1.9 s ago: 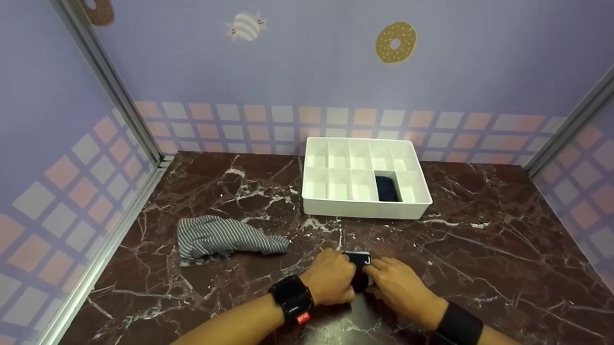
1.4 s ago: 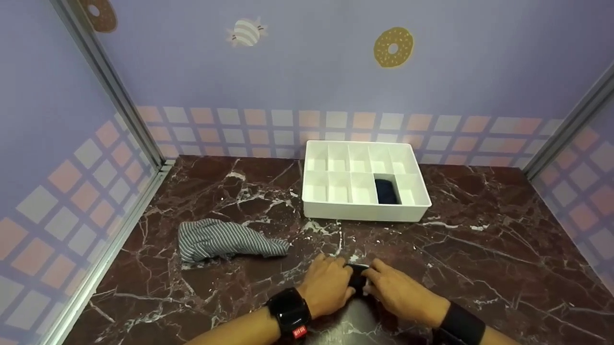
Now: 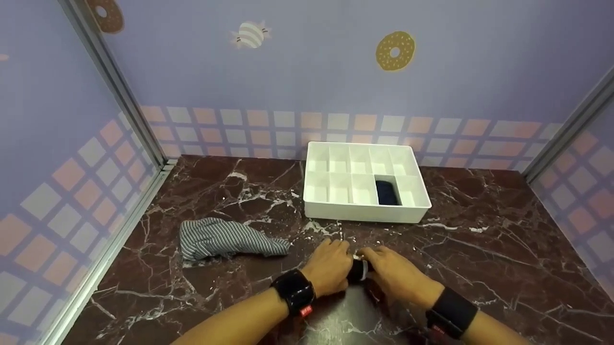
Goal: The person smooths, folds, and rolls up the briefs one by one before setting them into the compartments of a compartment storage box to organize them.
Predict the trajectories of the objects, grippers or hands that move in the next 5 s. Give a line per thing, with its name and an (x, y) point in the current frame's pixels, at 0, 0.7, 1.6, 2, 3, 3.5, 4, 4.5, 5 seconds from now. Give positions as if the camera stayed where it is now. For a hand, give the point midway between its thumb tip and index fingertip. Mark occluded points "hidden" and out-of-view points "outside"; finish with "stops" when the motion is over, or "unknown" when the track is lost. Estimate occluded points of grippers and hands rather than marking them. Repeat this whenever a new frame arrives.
black briefs: (357, 269) (350, 271) (367, 173) (359, 175) (359, 183) (360, 186) stops
gray striped briefs: (227, 239) (227, 239) (227, 239) (227, 239) (227, 239) (227, 239) (234, 238) (304, 273) (332, 294)
left hand: (340, 266) (347, 255) (342, 245) (342, 250) (333, 253) (290, 215) (201, 224) (274, 241) (310, 242)
right hand: (357, 261) (346, 267) (363, 173) (354, 175) (356, 191) (351, 173) (322, 205) (304, 234) (338, 283)

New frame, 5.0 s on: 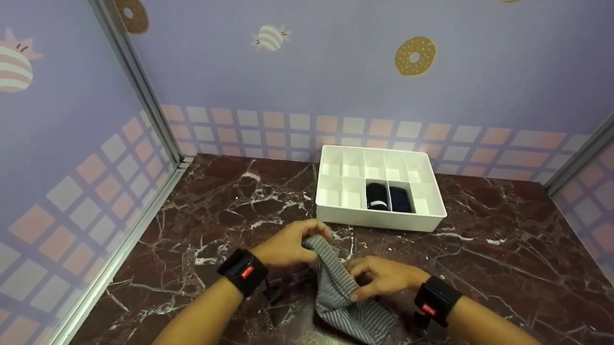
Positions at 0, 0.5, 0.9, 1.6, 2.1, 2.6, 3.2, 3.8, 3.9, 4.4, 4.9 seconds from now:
gray striped briefs: (342, 301) (354, 309) (354, 321) (355, 297) (341, 301) (350, 303) (341, 291) (365, 292) (365, 292) (366, 285) (368, 284)
left hand: (322, 247) (343, 262) (344, 292) (332, 291) (337, 261) (330, 272) (323, 235) (326, 254) (334, 272) (328, 279) (319, 292)
right hand: (348, 290) (360, 286) (351, 300) (361, 261) (363, 280) (373, 278) (369, 279) (383, 272) (378, 274) (388, 282) (396, 283)

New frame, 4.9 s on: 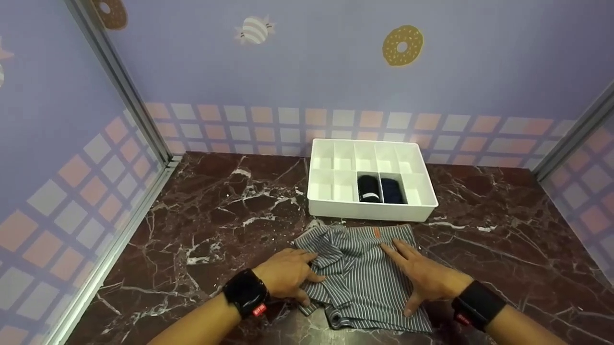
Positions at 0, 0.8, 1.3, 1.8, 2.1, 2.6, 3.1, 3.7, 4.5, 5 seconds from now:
left hand: (314, 287) (334, 280) unknown
right hand: (389, 274) (393, 275) (401, 278) (410, 276) (391, 271) (407, 266) (406, 264) (342, 232) (299, 227) (300, 226)

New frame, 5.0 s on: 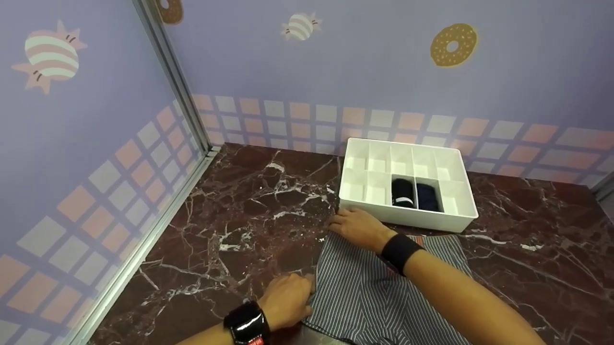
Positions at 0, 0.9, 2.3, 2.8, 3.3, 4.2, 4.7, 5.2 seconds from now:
gray striped briefs: (386, 289) (423, 291) (441, 287) (440, 299) (437, 297) (421, 292) (425, 291) (406, 290)
left hand: (310, 297) (389, 297) outside outside outside outside outside unknown
right hand: (329, 224) (384, 211) (445, 237) (406, 246) (406, 246) (453, 260) (456, 257) (461, 272)

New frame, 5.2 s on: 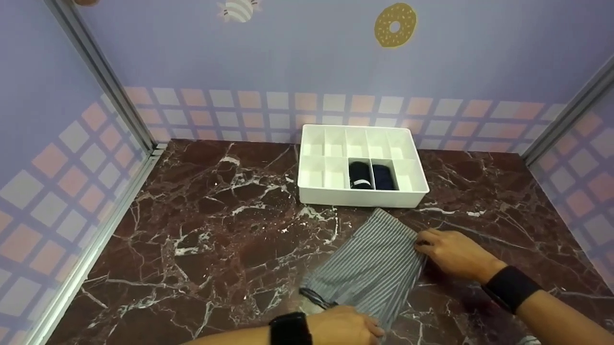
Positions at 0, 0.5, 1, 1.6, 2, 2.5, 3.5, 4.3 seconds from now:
gray striped briefs: (369, 268) (355, 255) (348, 265) (347, 267) (346, 270) (344, 273) (347, 260) (347, 253)
right hand: (417, 245) (409, 280) (394, 294) (390, 274) (390, 269) (392, 306) (395, 256) (386, 235)

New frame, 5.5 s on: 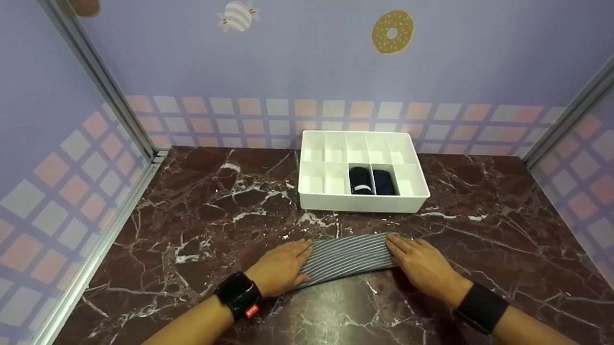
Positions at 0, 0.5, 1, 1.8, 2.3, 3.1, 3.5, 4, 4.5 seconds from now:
gray striped briefs: (349, 257) (351, 265) (355, 274) (355, 273) (352, 273) (353, 263) (352, 263) (352, 261) (353, 258)
left hand: (308, 260) (316, 292) (342, 326) (357, 318) (344, 327) (346, 301) (338, 310) (344, 297) (344, 283)
right hand: (386, 245) (380, 231) (366, 226) (357, 232) (363, 310) (359, 300) (358, 292) (359, 301) (359, 288)

